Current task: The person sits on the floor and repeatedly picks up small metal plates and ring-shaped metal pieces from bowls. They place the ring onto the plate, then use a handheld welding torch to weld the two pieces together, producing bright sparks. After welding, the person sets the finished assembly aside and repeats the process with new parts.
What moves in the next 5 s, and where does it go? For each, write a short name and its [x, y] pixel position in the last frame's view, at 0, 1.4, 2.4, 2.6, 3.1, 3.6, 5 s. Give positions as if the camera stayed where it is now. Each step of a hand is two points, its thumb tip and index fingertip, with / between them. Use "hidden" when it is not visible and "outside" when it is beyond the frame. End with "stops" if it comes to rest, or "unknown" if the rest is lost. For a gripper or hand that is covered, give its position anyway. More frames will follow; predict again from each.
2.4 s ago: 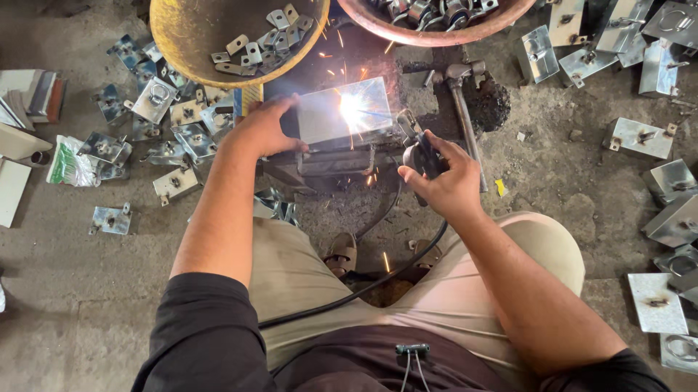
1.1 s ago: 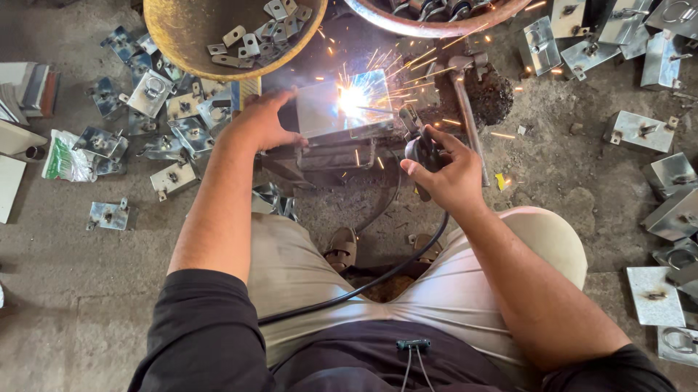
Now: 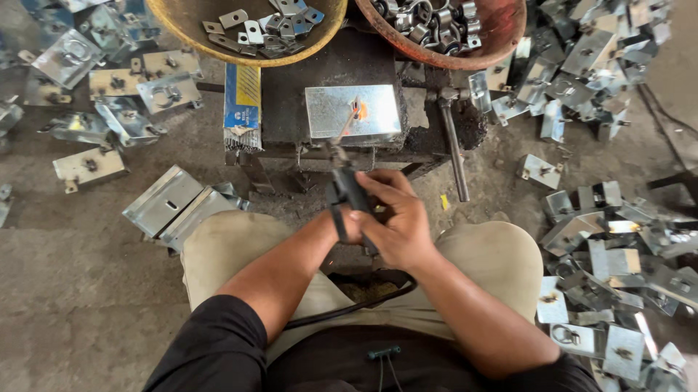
black welding electrode holder: [350, 196] [343, 166] [343, 165] [343, 165] [405, 154] [500, 162] [478, 164]
left hand: [393, 234]/[394, 214] [396, 213]/[404, 198] [399, 207]/[408, 189] [399, 209]/[411, 191] [372, 225]/[374, 194] [283, 36]/[277, 29] [279, 42]/[266, 17]
right hand: [357, 215]/[360, 175] [345, 182]/[351, 148] [346, 184]/[351, 150] [346, 182]/[352, 146] [411, 176]/[412, 137] [540, 162]/[498, 152] [516, 161]/[471, 153]

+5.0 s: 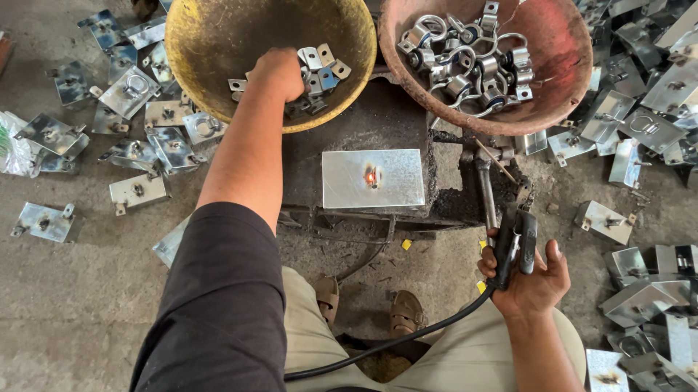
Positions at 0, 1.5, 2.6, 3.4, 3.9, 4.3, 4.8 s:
black welding electrode holder: [513, 237] [447, 260] [368, 244] [440, 228] [414, 252] [404, 254] [402, 254]
small metal tab with hole: hidden [314, 221] [266, 208] [283, 211] [315, 215] [323, 214] [325, 216]
left hand: [305, 87]/[294, 63] [328, 192]/[329, 202] [294, 176]/[297, 181] [305, 183]/[308, 187] [328, 192]/[330, 199] [332, 192]/[333, 198] [334, 192]/[336, 199]
right hand: [559, 242]/[505, 222] [434, 294]/[460, 233] [376, 277]/[370, 246] [443, 263]/[458, 227] [391, 288]/[429, 229] [380, 288]/[416, 235] [379, 286]/[414, 237]

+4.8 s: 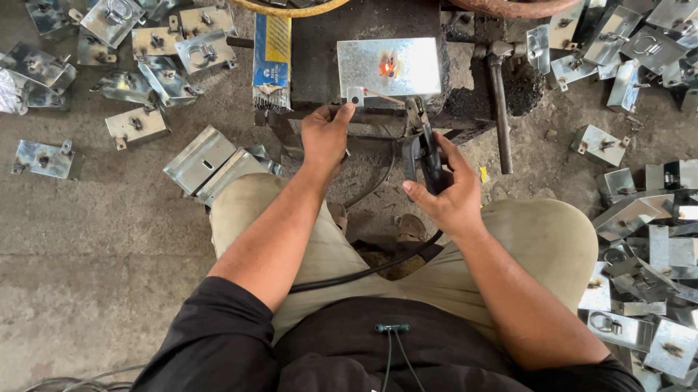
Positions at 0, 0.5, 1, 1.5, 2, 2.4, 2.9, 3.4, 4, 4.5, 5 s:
black welding electrode holder: [424, 152] [426, 148] [425, 148] [426, 150] [423, 151] [452, 133] [348, 169] [349, 151] [344, 144] stops
left hand: [349, 104]/[352, 113] [348, 103]/[351, 109] [352, 100]/[350, 114] [349, 102]/[353, 106] [349, 103]/[353, 110] [351, 104]/[355, 113] [383, 201]/[373, 196] [386, 202]/[379, 196] [391, 204]/[385, 196] stops
right hand: [403, 184]/[435, 135] [412, 178]/[431, 131] [407, 181]/[432, 132] [411, 179]/[430, 132] [407, 184]/[427, 135] [443, 162]/[463, 110] [365, 201]/[357, 174] [358, 183]/[353, 158] [358, 181]/[347, 151] stops

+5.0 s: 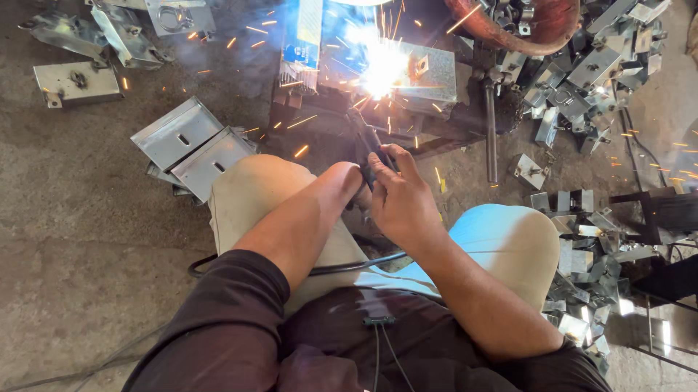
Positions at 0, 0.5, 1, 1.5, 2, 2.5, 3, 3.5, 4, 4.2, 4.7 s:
black welding electrode holder: [370, 145] [372, 142] [547, 144] [530, 169] [532, 175] [522, 177] [503, 153] [481, 142] [469, 139] [478, 143] [487, 139]
shiny rectangular bent metal plate: [410, 72] [410, 72] [410, 72] [391, 76] [401, 74] [437, 68] [415, 84] [429, 90] stops
small metal tab with hole: [392, 98] [392, 98] [392, 98] [362, 96] [368, 83] [476, 34] [458, 62] [469, 68] stops
small metal tab with hole: hidden hidden hidden hidden hidden hidden hidden hidden [348, 190] [342, 191] [383, 123]
left hand: [367, 209]/[363, 198] [368, 209]/[365, 197] [420, 185]/[419, 158] [431, 117]/[436, 83] [427, 112]/[445, 93] [415, 122]/[402, 60] [356, 118]/[378, 34] [373, 160]/[357, 150] [350, 198]/[355, 187] [349, 194]/[349, 184] [371, 128]/[365, 133]
right hand: [379, 185]/[372, 157] [383, 182]/[376, 155] [551, 161]/[530, 149] [561, 179]/[522, 163] [560, 178]/[523, 170] [551, 178]/[520, 171] [500, 160]/[491, 148] [464, 160]/[487, 140] [455, 161]/[476, 141] [461, 156]/[486, 134] [475, 156]/[495, 134]

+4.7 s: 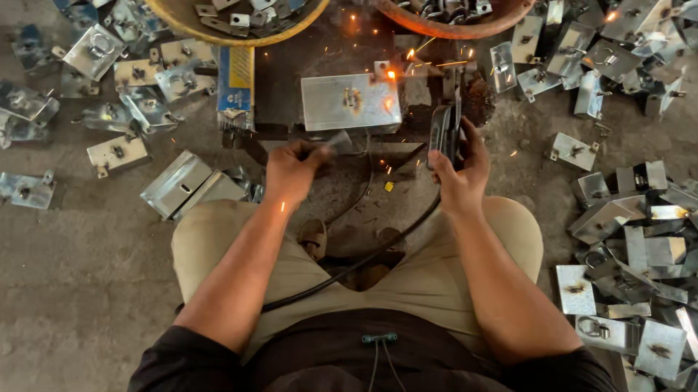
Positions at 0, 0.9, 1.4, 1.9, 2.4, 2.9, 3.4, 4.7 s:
black welding electrode holder: [446, 128] [382, 164] [385, 162] [386, 168] [383, 169] [388, 165] [384, 170] [346, 178]
small metal tab with hole: [339, 143] [328, 130] [329, 130] [331, 129] [331, 131] [331, 129] [334, 129] [349, 128]
left hand: [327, 150]/[326, 156] [324, 140]/[323, 153] [325, 140]/[325, 151] [324, 141]/[326, 145] [326, 139]/[323, 153] [326, 137]/[322, 149] [326, 139]/[327, 146] [344, 142]/[350, 159]
right hand: [432, 152]/[460, 120] [370, 206]/[398, 160] [374, 204]/[402, 161] [373, 200]/[398, 156] [370, 201]/[393, 160] [381, 197]/[399, 161] [369, 203]/[395, 157] [367, 214]/[361, 181]

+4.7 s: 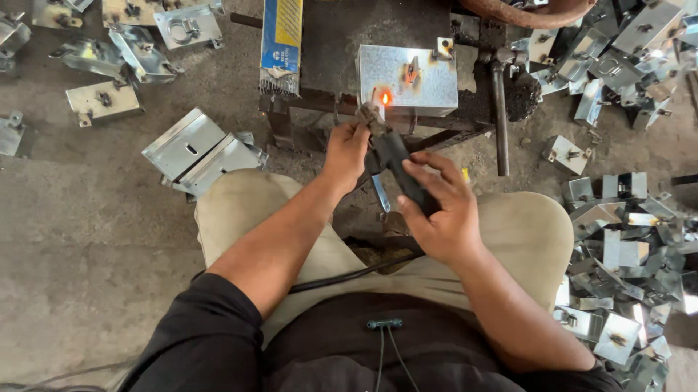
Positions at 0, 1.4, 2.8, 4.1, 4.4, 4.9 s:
black welding electrode holder: [390, 159] [376, 151] [391, 150] [591, 232] [611, 254] hidden
shiny rectangular bent metal plate: [408, 78] [408, 78] [408, 78] [418, 67] [453, 39] [241, 76]
small metal tab with hole: [377, 107] hidden hidden hidden [371, 62] hidden
left hand: [369, 120]/[372, 139] [405, 201]/[415, 197] [406, 194]/[408, 189] [403, 89]/[402, 95] [429, 35]/[430, 50] [233, 38]/[234, 48]
right hand: [405, 199]/[409, 165] [389, 188]/[384, 155] [399, 183]/[398, 150] [630, 245]/[597, 226] [621, 243]/[595, 228] [621, 219]/[603, 214]

